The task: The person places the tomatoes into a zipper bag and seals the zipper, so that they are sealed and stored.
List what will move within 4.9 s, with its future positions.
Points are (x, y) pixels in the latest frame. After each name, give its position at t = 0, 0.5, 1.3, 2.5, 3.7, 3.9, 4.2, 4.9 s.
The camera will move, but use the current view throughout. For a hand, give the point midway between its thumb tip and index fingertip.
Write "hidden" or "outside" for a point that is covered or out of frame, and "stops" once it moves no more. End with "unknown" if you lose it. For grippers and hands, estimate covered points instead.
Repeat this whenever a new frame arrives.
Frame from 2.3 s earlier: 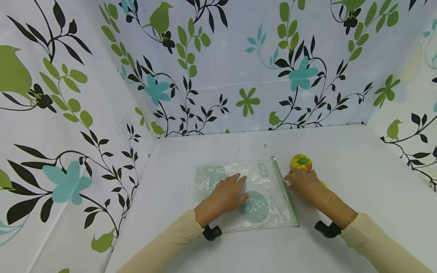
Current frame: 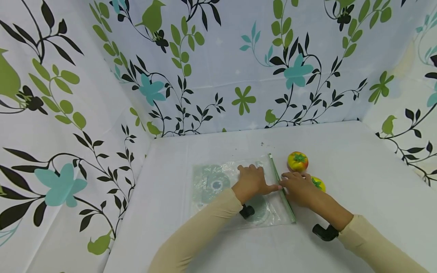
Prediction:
left hand: (266, 179) (266, 181) (255, 182) (238, 185) stops
right hand: (278, 191) (276, 192) (275, 192) (276, 191) (285, 173) (296, 173) (309, 179) (312, 190)

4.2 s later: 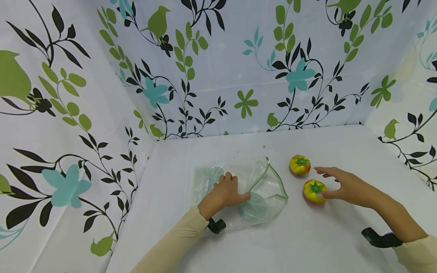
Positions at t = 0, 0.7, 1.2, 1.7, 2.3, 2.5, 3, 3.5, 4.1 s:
yellow-red tomato: (315, 192) (315, 192) (315, 192) (311, 189) (293, 181) (290, 179) (279, 181) (272, 183) (266, 184)
right hand: (311, 182) (315, 193) (314, 193) (310, 190) (293, 181) (290, 180) (279, 182) (273, 184) (267, 183)

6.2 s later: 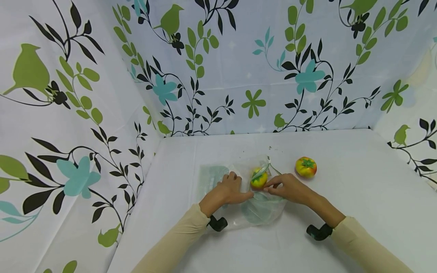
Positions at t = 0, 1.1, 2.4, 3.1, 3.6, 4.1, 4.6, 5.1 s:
right hand: (262, 190) (259, 184) (285, 165) (302, 163) (306, 166) (306, 167) (305, 167) (300, 168)

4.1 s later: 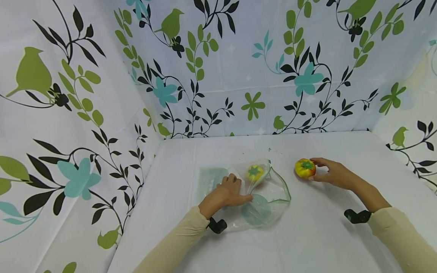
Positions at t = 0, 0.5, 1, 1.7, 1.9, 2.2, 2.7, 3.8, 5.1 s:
yellow-red tomato: (305, 169) (305, 169) (300, 169) (287, 178) (285, 180) (281, 183) (274, 188) (266, 192) (264, 193)
right hand: (305, 169) (304, 169) (299, 170) (288, 179) (286, 180) (281, 183) (274, 187) (268, 190) (279, 190)

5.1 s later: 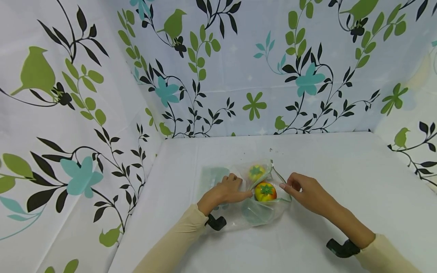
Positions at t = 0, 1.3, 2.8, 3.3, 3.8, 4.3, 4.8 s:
clear zipper bag with green seal: (244, 196) (244, 198) (241, 213) stops
yellow-red tomato: (257, 174) (257, 174) (246, 183) (240, 185) (238, 187) (235, 192) (234, 193)
left hand: (244, 187) (250, 162) (245, 165) (232, 164) (227, 166) (221, 169) (217, 169)
right hand: (280, 190) (273, 217) (282, 210) (285, 204) (283, 201) (283, 199) (286, 198)

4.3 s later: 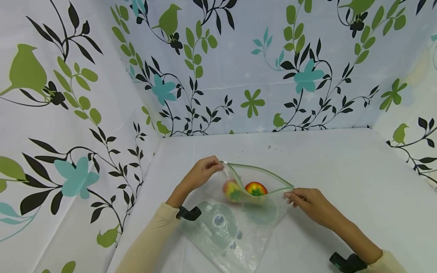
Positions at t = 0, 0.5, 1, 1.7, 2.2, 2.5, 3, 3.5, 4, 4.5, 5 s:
right hand: (282, 198) (284, 196) (285, 194) (285, 192) (285, 193) (282, 191) (273, 184) (252, 174) (231, 165) (218, 162) (218, 163)

